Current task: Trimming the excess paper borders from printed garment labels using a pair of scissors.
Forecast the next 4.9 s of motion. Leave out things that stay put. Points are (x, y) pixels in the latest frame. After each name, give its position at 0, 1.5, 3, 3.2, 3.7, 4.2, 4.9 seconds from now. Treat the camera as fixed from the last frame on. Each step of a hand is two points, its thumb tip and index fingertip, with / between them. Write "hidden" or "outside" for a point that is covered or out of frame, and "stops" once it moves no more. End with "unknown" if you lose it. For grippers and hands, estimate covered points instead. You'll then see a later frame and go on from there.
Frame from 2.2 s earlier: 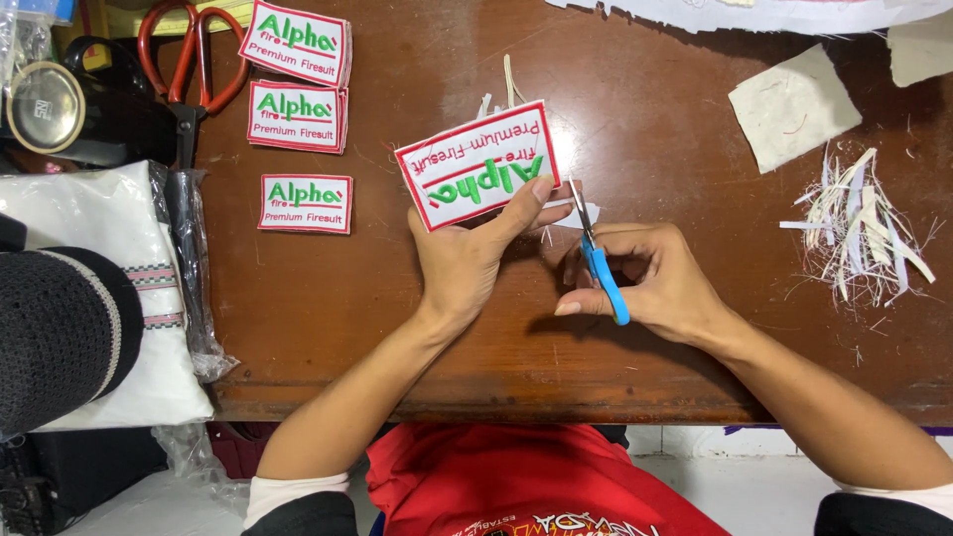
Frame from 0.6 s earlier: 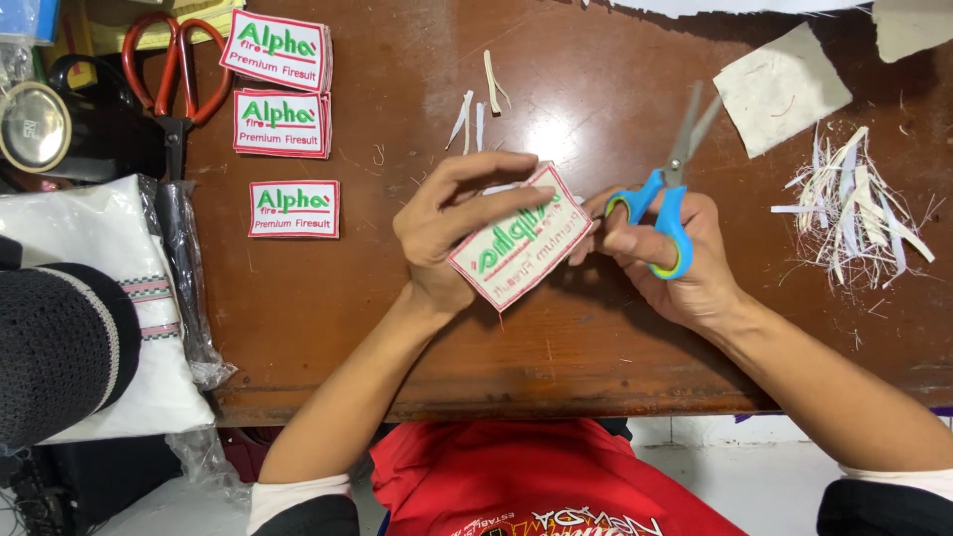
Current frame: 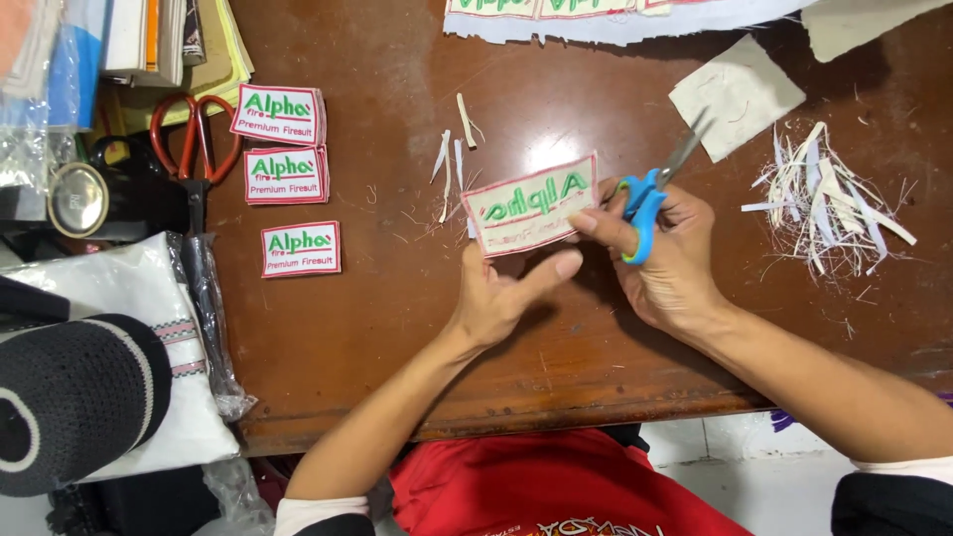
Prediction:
blue-handled scissors: (655, 191) (542, 259) stops
red-bordered Alpha label: (532, 205) (452, 217) (456, 218) stops
left hand: (584, 260)/(573, 216) (520, 227)/(481, 200) (516, 222)/(488, 201) (516, 222)/(488, 201) (517, 221)/(493, 205) (518, 223)/(494, 207) (520, 232)/(487, 204)
right hand: (574, 214)/(608, 222) (502, 306)/(545, 305) (512, 308)/(560, 309) (507, 311)/(554, 310) (514, 306)/(568, 308) (501, 304)/(554, 314) (509, 303)/(563, 305)

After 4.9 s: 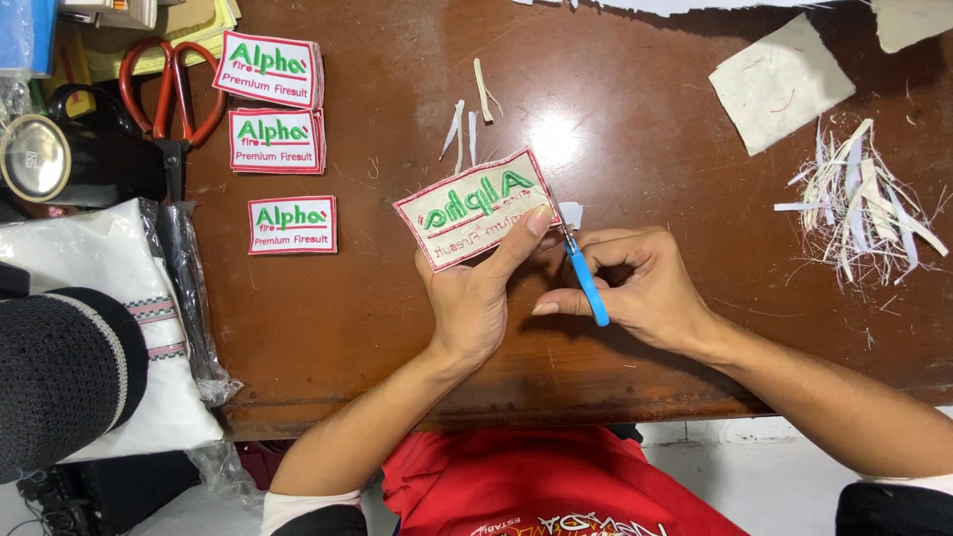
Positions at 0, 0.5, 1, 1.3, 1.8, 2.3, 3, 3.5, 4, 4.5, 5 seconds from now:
blue-handled scissors: (575, 250) (572, 247) (573, 250) (577, 247) (577, 246) (579, 249) (583, 246) (581, 247) (583, 245) (611, 206) (641, 188)
red-bordered Alpha label: (478, 208) (477, 209) (478, 210) (485, 213) (485, 213) (487, 214) (493, 220) (489, 218) (493, 219) (461, 194) (477, 185)
left hand: (544, 223)/(507, 189) (542, 222)/(505, 189) (540, 223)/(504, 186) (547, 230)/(508, 192) (553, 230)/(510, 192) (561, 232)/(523, 195) (566, 227)/(534, 192) (567, 233)/(531, 196) (571, 230)/(543, 204) (516, 208)/(487, 175) (507, 197)/(507, 170)
right hand: (532, 303)/(590, 308) (529, 303)/(584, 311) (529, 308)/(588, 313) (531, 299)/(589, 307) (534, 294)/(587, 309) (533, 298)/(592, 309) (535, 292)/(591, 307) (536, 301)/(594, 308) (533, 294)/(588, 309) (561, 255)/(602, 272) (571, 231)/(585, 196)

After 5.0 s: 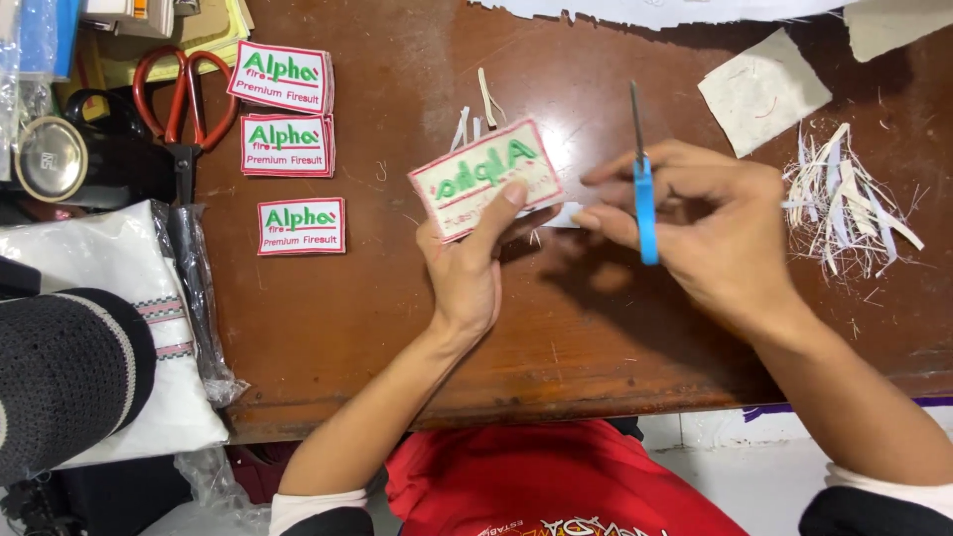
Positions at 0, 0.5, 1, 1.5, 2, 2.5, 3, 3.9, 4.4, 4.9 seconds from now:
blue-handled scissors: (643, 179) (596, 188) (574, 228) (560, 235) stops
red-bordered Alpha label: (487, 182) (503, 225) (470, 217) (478, 225) stops
left hand: (516, 191)/(514, 168) (528, 234)/(524, 195) (498, 190)/(499, 179) (506, 193)/(503, 187) stops
right hand: (579, 220)/(591, 188) (539, 221)/(566, 227) (547, 286)/(594, 276) (541, 288)/(587, 278) (541, 290)/(592, 284) (539, 288)/(593, 285) (534, 287)/(590, 286) (535, 289)/(592, 285) (538, 294)/(592, 288) (539, 297)/(593, 289)

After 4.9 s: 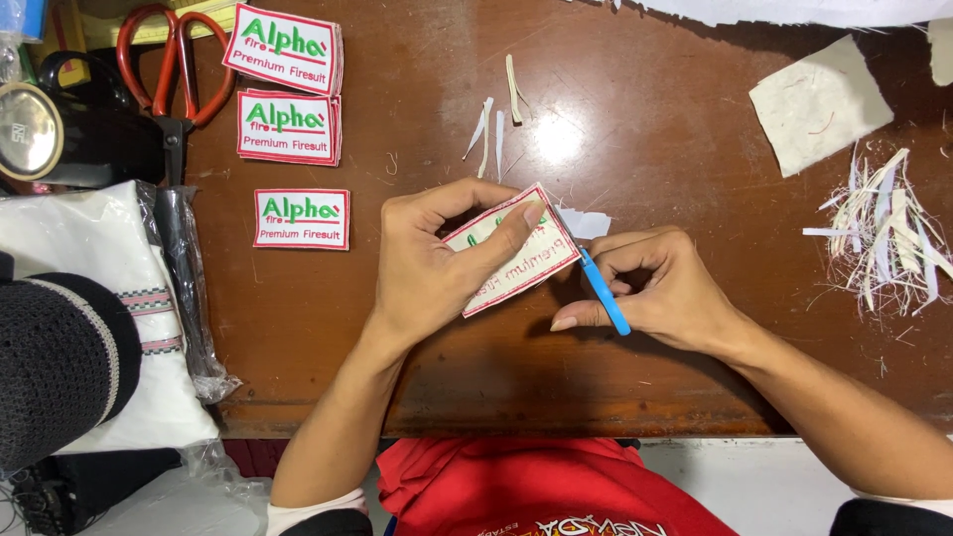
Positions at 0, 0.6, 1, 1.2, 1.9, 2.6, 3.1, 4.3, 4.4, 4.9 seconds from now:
left hand: (538, 214)/(537, 211) (535, 210)/(534, 211) (536, 215)/(534, 210) (537, 213)/(534, 208) (542, 218)/(541, 215) (543, 217)/(544, 213) (544, 220)/(546, 216) (544, 210)/(545, 196) (545, 208)/(546, 194) (546, 213)/(551, 201)

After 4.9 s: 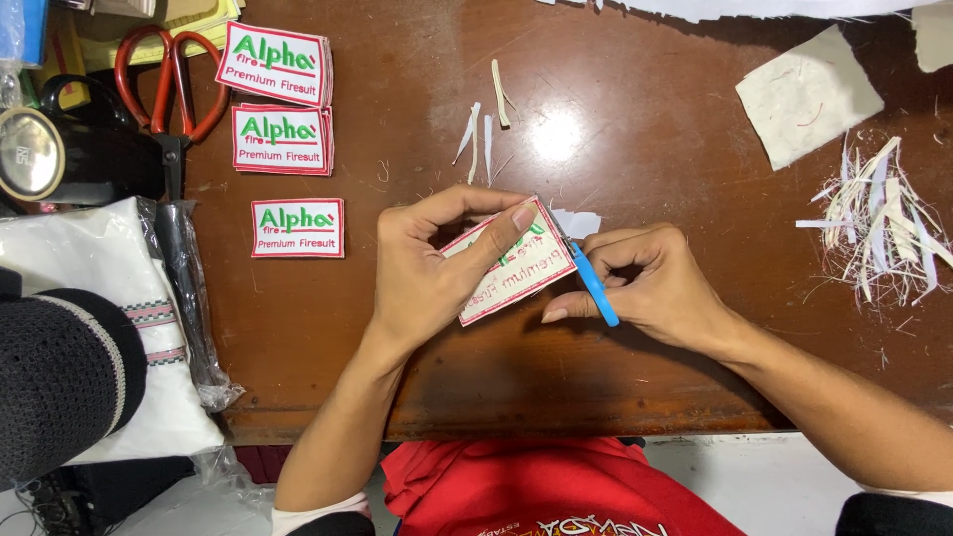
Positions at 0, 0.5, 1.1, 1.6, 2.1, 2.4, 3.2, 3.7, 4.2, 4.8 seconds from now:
blue-handled scissors: (581, 261) (579, 260) (588, 243) (648, 212) (622, 222) (621, 226) (633, 223) stops
red-bordered Alpha label: (503, 261) (501, 260) (501, 257) (519, 246) (543, 261) (541, 263) (566, 273) (573, 275) (574, 266) (572, 257)
left hand: (528, 214)/(534, 202) (527, 215)/(529, 204) (531, 215)/(532, 201) (547, 208)/(545, 184) (548, 222)/(547, 219) (518, 194)/(535, 204) (543, 214)/(545, 204) (517, 187)/(530, 206) (530, 189)/(542, 177) (569, 237)/(559, 209)
right hand: (546, 312)/(609, 312) (546, 313)/(610, 312) (542, 292)/(591, 304) (572, 248)/(600, 259) (578, 253)/(608, 273) (582, 256)/(614, 279) (577, 254)/(611, 267) (578, 250)/(613, 268) (579, 248)/(616, 269) (581, 242)/(612, 261)

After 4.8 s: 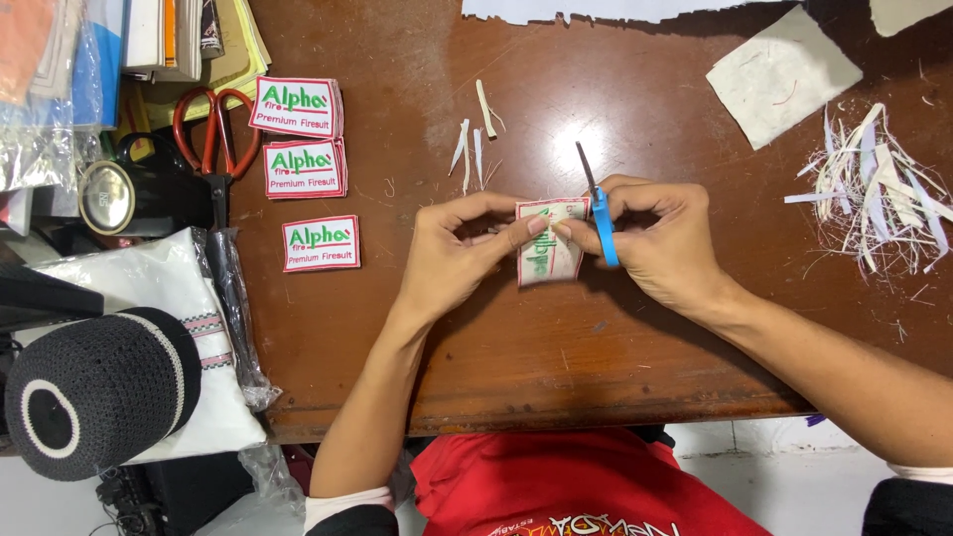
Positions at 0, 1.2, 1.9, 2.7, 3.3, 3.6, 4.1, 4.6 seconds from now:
blue-handled scissors: (599, 207) (577, 227) (601, 204) (635, 202) (606, 207) (572, 236) (567, 253) (562, 254)
red-bordered Alpha label: (549, 243) (526, 252) (532, 220) (534, 206) (511, 252) (487, 257) (479, 264) (470, 266)
left hand: (543, 224)/(534, 200) (500, 196)/(499, 188) (482, 183)/(488, 159) (555, 237)/(550, 214) (534, 214)/(529, 199) (504, 201)/(500, 178) (503, 212)/(497, 195) (503, 217)/(496, 200)
right hand: (557, 229)/(587, 244) (553, 260)/(580, 260) (554, 234)/(580, 235) (564, 228)/(595, 236) (542, 243)/(557, 231) (534, 290)/(560, 287) (543, 309)/(587, 301) (539, 314)/(596, 302)

